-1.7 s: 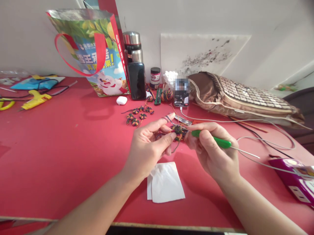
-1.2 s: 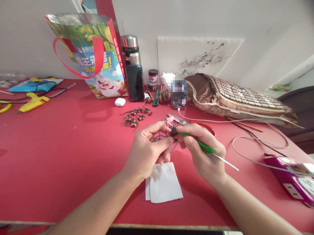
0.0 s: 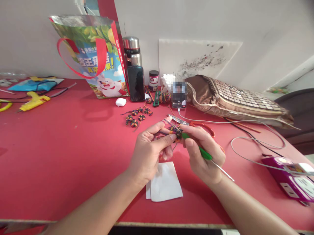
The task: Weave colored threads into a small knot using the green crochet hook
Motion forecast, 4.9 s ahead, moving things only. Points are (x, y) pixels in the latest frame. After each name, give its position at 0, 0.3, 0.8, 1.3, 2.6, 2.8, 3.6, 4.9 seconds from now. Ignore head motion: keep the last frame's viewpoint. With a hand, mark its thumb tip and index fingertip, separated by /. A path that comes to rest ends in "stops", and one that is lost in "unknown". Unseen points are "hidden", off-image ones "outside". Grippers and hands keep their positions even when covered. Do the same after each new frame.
green crochet hook: (197, 147) (197, 148) (196, 137) (191, 143) (176, 131) (177, 132) (188, 143) (199, 135)
small multicolored thread knot: (177, 134) (174, 135) (176, 133) (171, 135) (159, 128) (160, 128) (168, 136) (178, 138)
left hand: (185, 134)/(174, 134) (181, 133)/(174, 119) (180, 132)/(176, 122) (179, 127)/(174, 124) (165, 119)/(160, 121) (167, 119)/(161, 121) (176, 126)/(171, 128) (180, 139)/(181, 125)
right hand: (184, 140)/(181, 127) (181, 139)/(176, 135) (190, 130)/(180, 127) (177, 140)/(171, 133) (185, 114)/(179, 104) (187, 114)/(181, 103) (176, 145)/(169, 129) (203, 122)/(190, 133)

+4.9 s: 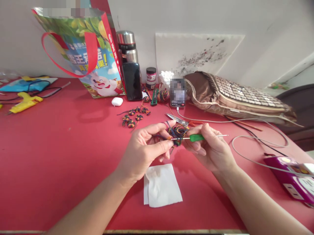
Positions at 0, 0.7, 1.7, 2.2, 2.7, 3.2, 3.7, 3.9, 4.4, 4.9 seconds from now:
green crochet hook: (199, 138) (203, 138) (199, 153) (191, 167) (207, 152) (210, 145) (210, 145) (214, 142) (206, 146) (197, 140)
small multicolored thread knot: (176, 141) (176, 144) (171, 139) (171, 139) (170, 135) (173, 138) (171, 142) (174, 144) (183, 145) (177, 138)
left hand: (179, 142)/(179, 127) (178, 145)/(179, 126) (173, 136)/(170, 124) (171, 137)/(173, 117) (168, 135)/(170, 136) (171, 137)/(176, 142) (170, 141)/(176, 146) (173, 142)/(177, 143) (186, 146)/(184, 127) (180, 137)/(179, 129)
right hand: (204, 124)/(189, 135) (204, 123)/(195, 141) (181, 150)/(174, 140) (174, 151)/(171, 144) (189, 144)/(182, 145) (193, 136)/(191, 145) (194, 136)/(192, 143) (203, 133)/(196, 139) (201, 137)/(191, 140) (194, 130)/(182, 134)

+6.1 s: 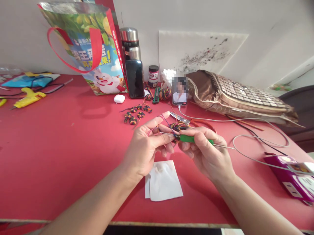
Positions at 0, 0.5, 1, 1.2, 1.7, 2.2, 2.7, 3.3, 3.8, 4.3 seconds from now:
green crochet hook: (197, 141) (196, 136) (195, 136) (194, 141) (196, 140) (198, 138) (202, 138) (203, 137) (207, 139) (210, 140)
small multicolored thread knot: (176, 138) (176, 132) (175, 130) (176, 131) (175, 132) (174, 132) (172, 131) stops
left hand: (180, 132)/(172, 112) (179, 132)/(169, 111) (179, 127)/(167, 108) (180, 129)/(167, 109) (176, 129)/(168, 108) (174, 128)/(164, 105) (172, 127)/(161, 104) (171, 125)/(161, 103) (173, 127)/(167, 105) (172, 130)/(168, 109)
right hand: (196, 134)/(184, 133) (195, 126)/(184, 128) (190, 128)/(182, 127) (188, 132)/(183, 129) (194, 133)/(182, 129) (196, 133)/(186, 128) (198, 131)/(187, 128) (200, 130)/(189, 127) (201, 132)/(193, 130) (203, 133)/(194, 130)

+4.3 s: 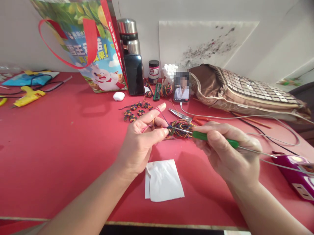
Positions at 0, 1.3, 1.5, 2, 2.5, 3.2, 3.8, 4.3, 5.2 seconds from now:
green crochet hook: (215, 140) (205, 136) (203, 137) (200, 137) (198, 141) (199, 141) (182, 128) (184, 129) (194, 139)
small multicolored thread knot: (171, 131) (181, 133) (180, 131) (180, 130) (176, 132) (178, 135) (165, 129) (166, 130) (176, 134)
left hand: (172, 129)/(168, 106) (188, 133)/(178, 110) (187, 133)/(177, 111) (185, 129)/(178, 120) (181, 130)/(163, 106) (189, 131)/(176, 105) (172, 115)/(171, 115) (173, 118)/(172, 117) (183, 130)/(178, 116)
right hand: (207, 132)/(197, 129) (206, 125)/(191, 126) (200, 133)/(190, 126) (197, 128)/(184, 124) (193, 131)/(180, 129) (194, 133)/(183, 128) (165, 146)/(161, 137) (168, 151)/(168, 129) (193, 141)/(187, 127)

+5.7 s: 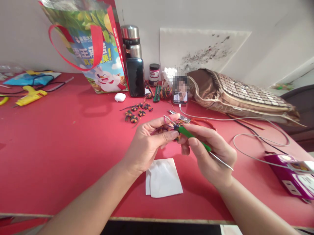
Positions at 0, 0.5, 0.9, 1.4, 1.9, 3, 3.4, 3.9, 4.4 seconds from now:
green crochet hook: (194, 139) (199, 134) (199, 134) (197, 139) (197, 135) (194, 132) (199, 134) (206, 138) (209, 138)
small multicolored thread knot: (177, 133) (179, 131) (179, 131) (178, 129) (178, 128) (176, 131) (179, 143) (181, 150) (179, 149)
left hand: (183, 130)/(180, 116) (185, 133)/(179, 116) (182, 133)/(178, 118) (185, 132)/(176, 113) (184, 130)/(172, 107) (182, 134)/(176, 116) (185, 145)/(186, 116) (190, 154)/(194, 122) (186, 154)/(192, 122)
right hand: (188, 140)/(185, 127) (198, 131)/(189, 125) (197, 128)/(189, 126) (193, 134)/(188, 126) (196, 133)/(189, 124) (200, 123)/(186, 122) (201, 116)/(195, 139) (206, 119)/(197, 136) (209, 120)/(198, 136)

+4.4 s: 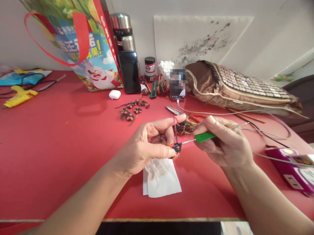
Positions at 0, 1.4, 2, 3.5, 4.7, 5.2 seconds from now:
green crochet hook: (207, 136) (188, 158) (212, 140) (194, 130) (197, 137) (195, 128)
small multicolored thread knot: (175, 149) (169, 133) (170, 142) (173, 130) (175, 133) (175, 128)
left hand: (182, 154)/(189, 119) (170, 129)/(170, 103) (169, 145)/(177, 142) (173, 128)/(175, 121) (177, 127)/(170, 104) (174, 125)/(168, 108)
right hand: (207, 116)/(195, 134) (174, 145)/(171, 138) (197, 128)/(190, 138) (189, 121)/(180, 125) (193, 131)/(185, 134) (194, 119)/(183, 123)

